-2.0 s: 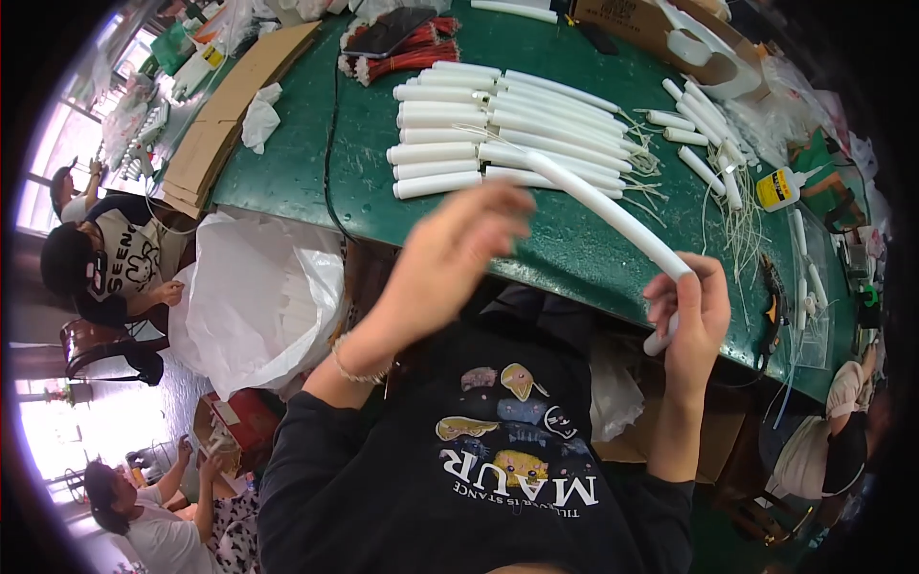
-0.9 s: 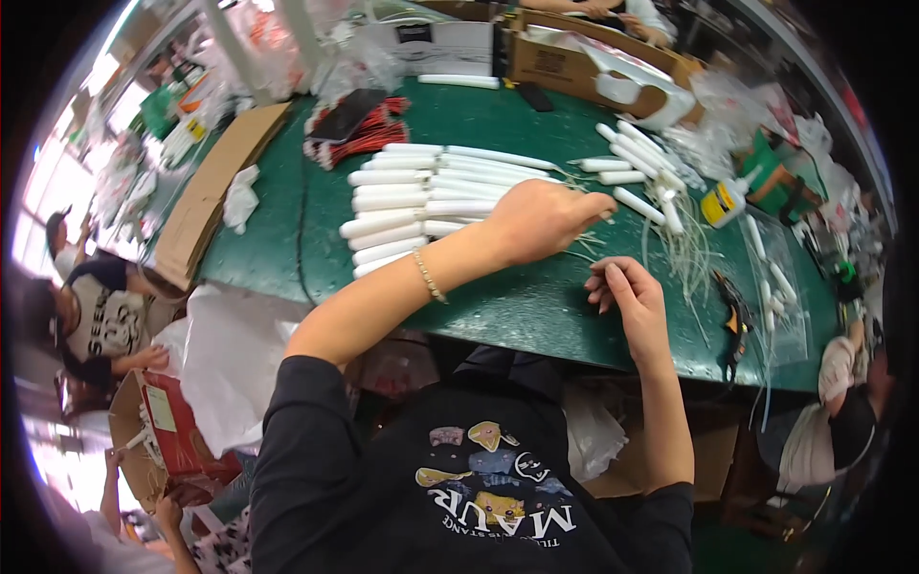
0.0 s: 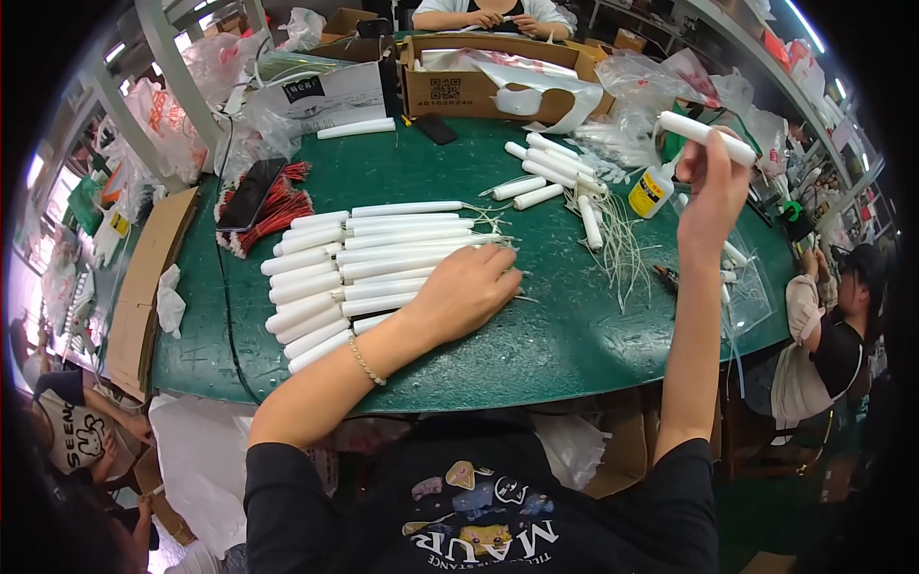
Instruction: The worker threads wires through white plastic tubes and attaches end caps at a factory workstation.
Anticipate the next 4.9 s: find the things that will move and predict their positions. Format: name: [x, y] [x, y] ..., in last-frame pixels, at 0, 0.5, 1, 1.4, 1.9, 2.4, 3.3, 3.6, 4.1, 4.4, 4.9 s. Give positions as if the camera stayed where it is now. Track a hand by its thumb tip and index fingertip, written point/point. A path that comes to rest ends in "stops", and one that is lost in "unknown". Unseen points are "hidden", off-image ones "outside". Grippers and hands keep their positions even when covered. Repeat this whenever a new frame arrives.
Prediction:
short white tube with wires: [707, 138] [545, 341] [565, 334] [561, 328] [554, 368] [586, 337] [580, 333] [578, 330] [577, 325] [596, 331] [620, 448]
long hollow white tube: [356, 131] [356, 131] [356, 131] [356, 131] [356, 131] [356, 131] [356, 131] [356, 131] [368, 114] [456, 135] [401, 379]
left hand: [512, 294]/[513, 279] [523, 251]/[539, 268] [549, 289]/[559, 275] [547, 291]/[543, 279] [543, 295]/[544, 282] [426, 145]/[420, 146] [443, 146]/[446, 155] [381, 146]/[383, 130] [372, 118]/[375, 109] [445, 161]/[445, 126] [401, 386]/[411, 360]
right hand: [697, 136]/[695, 138] [559, 356]/[558, 324] [549, 333]/[549, 298] [549, 326]/[545, 296] [545, 304]/[521, 307] [564, 278]/[547, 262] [554, 286]/[529, 281] [557, 276]/[531, 276] [561, 276]/[536, 273] [606, 267]/[579, 251] [652, 419]/[619, 407]

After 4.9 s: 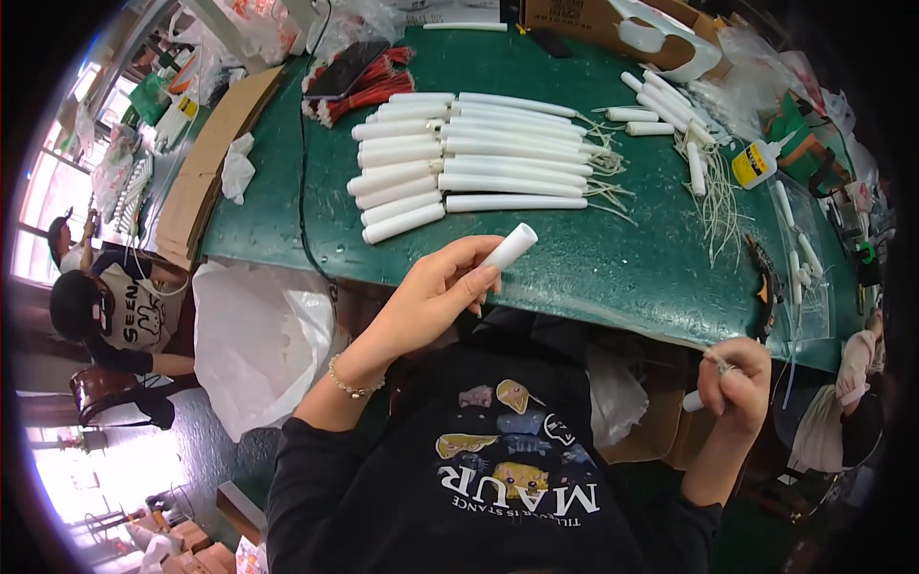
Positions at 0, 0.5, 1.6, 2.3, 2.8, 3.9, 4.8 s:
short white tube with wires: [701, 397] [681, 405] hidden [668, 346] hidden [614, 313] [309, 111]
long hollow white tube: [495, 261] [479, 303] [509, 329] [543, 329] [539, 326] [504, 281] [486, 154]
left hand: [493, 269]/[507, 246] [477, 312]/[494, 290] [508, 340]/[516, 323] [549, 340]/[554, 324] [553, 342]/[557, 317] [595, 328]/[601, 290] outside
right hand: [734, 378]/[705, 356] [729, 380]/[712, 352] [655, 353]/[636, 321] [626, 338]/[625, 322] [626, 333]/[622, 321] [621, 332]/[626, 296] [521, 111]/[516, 80]

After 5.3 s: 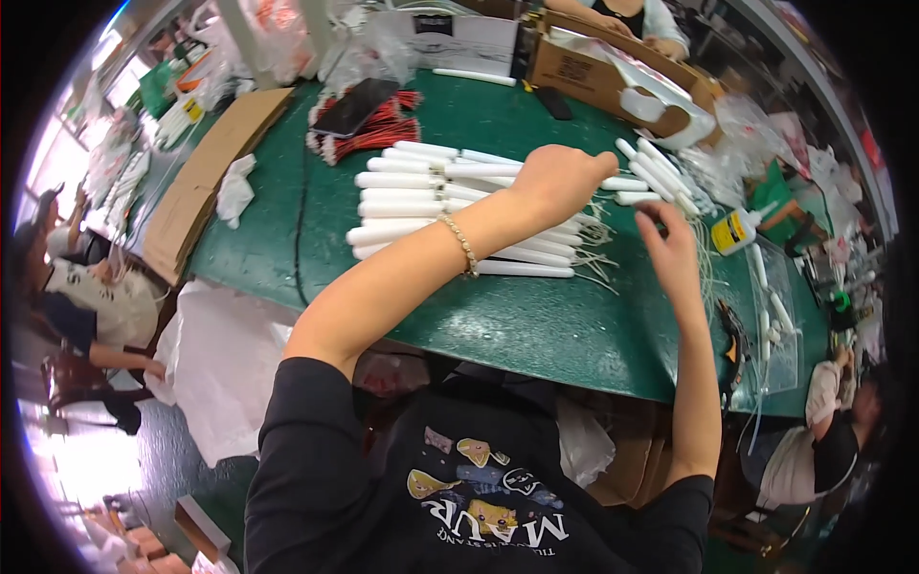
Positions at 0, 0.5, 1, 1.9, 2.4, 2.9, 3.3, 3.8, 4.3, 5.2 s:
long hollow white tube: [485, 171] [500, 180] [509, 187] [509, 187] [509, 187] hidden hidden hidden hidden hidden
short white tube with wires: [638, 198] [636, 202] [783, 164] [713, 333] [698, 359] [654, 344] [665, 347] [677, 350] [677, 317] [678, 318]
left hand: [603, 178]/[601, 171] [603, 208]/[600, 204] [641, 211]/[639, 213] [671, 306]/[677, 278] [659, 260]/[657, 262] [665, 250]/[665, 252] [619, 164]/[623, 174] [590, 116]/[603, 128] [578, 123]/[578, 136] [497, 86]/[496, 84]
right hand: [644, 217]/[642, 207] [653, 203]/[650, 192] [764, 161]/[767, 155] [704, 348]/[708, 302] [713, 410]/[692, 331] [654, 302]/[654, 286] [677, 288]/[668, 293] [687, 286]/[675, 275] [700, 254]/[689, 243] [699, 268]/[687, 259]

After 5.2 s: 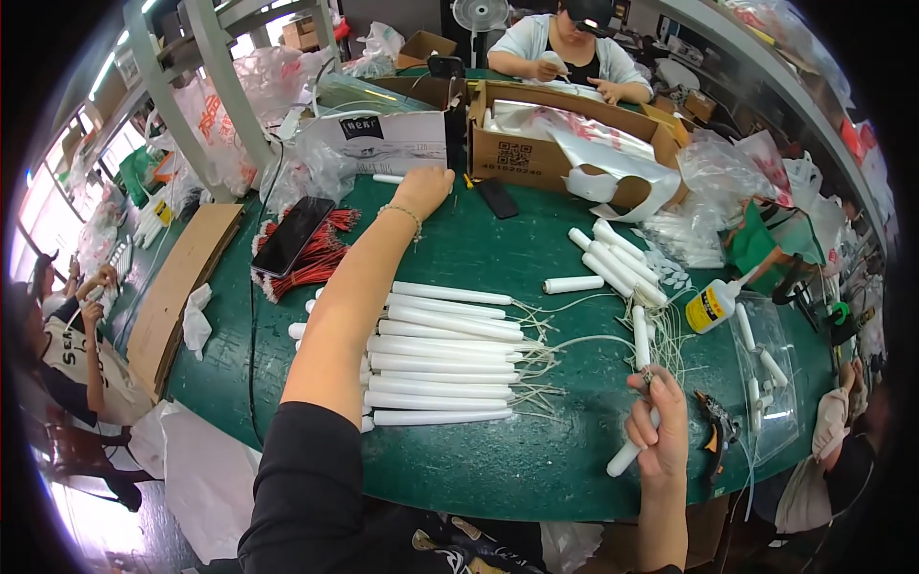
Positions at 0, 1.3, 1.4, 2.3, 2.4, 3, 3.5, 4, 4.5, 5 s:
short white tube with wires: [632, 446] [646, 557] [643, 558] [627, 555] [625, 554] [634, 551] [636, 551] hidden hidden hidden
long hollow white tube: [405, 179] outside outside [470, 569] [468, 569] [468, 548] [465, 547] [496, 543] stops
left hand: [439, 186]/[438, 183] outside/[533, 551] outside/[530, 551] [490, 551]/[516, 523] [488, 552]/[515, 524] [477, 537]/[496, 516] [485, 537]/[503, 519] [493, 539]/[504, 522] [501, 534]/[510, 521] [498, 533]/[506, 525]
right hand: [659, 383]/[645, 374] [725, 505]/[718, 487] [719, 507]/[712, 487] [691, 505]/[682, 484] [689, 505]/[680, 486] [636, 506]/[622, 498] [624, 518]/[613, 513] [557, 544]/[551, 534] stops

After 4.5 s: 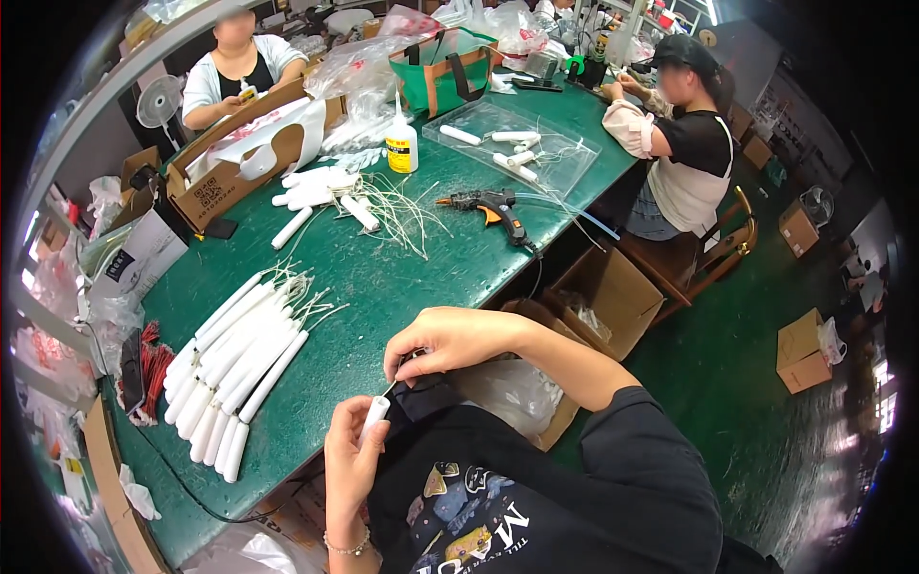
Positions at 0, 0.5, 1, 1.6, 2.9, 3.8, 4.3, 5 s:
short white tube with wires: hidden hidden hidden [442, 359] [400, 375] [158, 426] [201, 401] [192, 407]
long hollow white tube: [372, 420] [376, 418] [394, 417] [391, 421] [334, 444] [128, 377] [227, 347] [242, 340]
left hand: [374, 413]/[378, 401] [378, 417]/[384, 409] [390, 416]/[388, 405] [384, 418]/[384, 404] [380, 417]/[346, 398] unknown
right hand: [407, 379]/[398, 379] [409, 382]/[402, 383] [403, 390]/[393, 384] [401, 393]/[394, 386] [388, 388]/[371, 374] [247, 375]/[238, 371] [325, 361]/[317, 368] [333, 375]/[324, 375]

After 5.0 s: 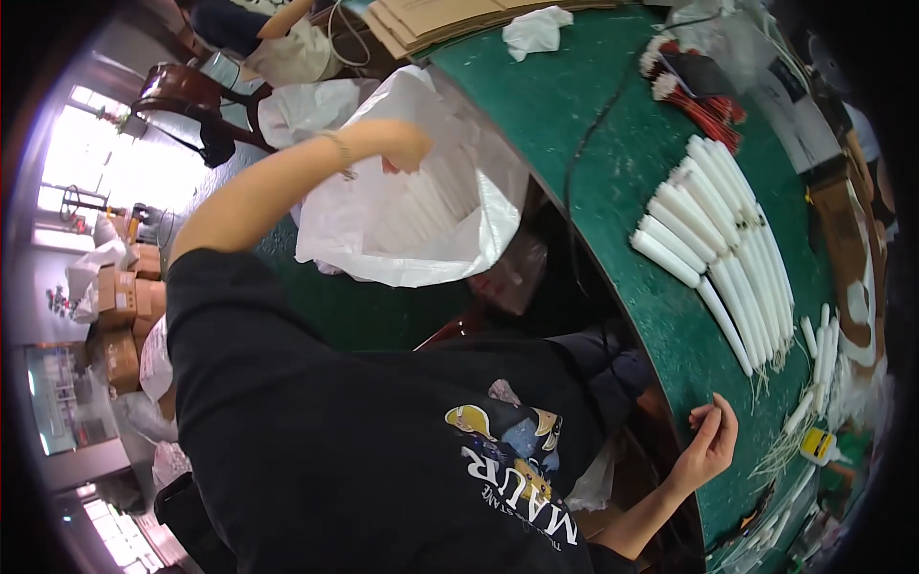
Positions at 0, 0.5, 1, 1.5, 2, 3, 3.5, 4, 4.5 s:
bunch of long white tubes: hidden hidden hidden [411, 184] [391, 53] [820, 220] [814, 193] stops
left hand: [419, 171]/[405, 170] [469, 178]/[423, 180] [441, 185]/[426, 190] [441, 162]/[434, 152] [429, 92]/[416, 45] [820, 212]/[828, 195] [352, 188]/[351, 181] [412, 208]/[435, 196] [412, 217]/[428, 208]
right hand: [716, 411]/[717, 394] [715, 409]/[717, 395] [710, 407]/[712, 394] [695, 399]/[709, 392] [689, 403]/[703, 397] [686, 411]/[706, 401] [689, 402]/[703, 397] [694, 399]/[702, 394] [698, 397]/[704, 394]

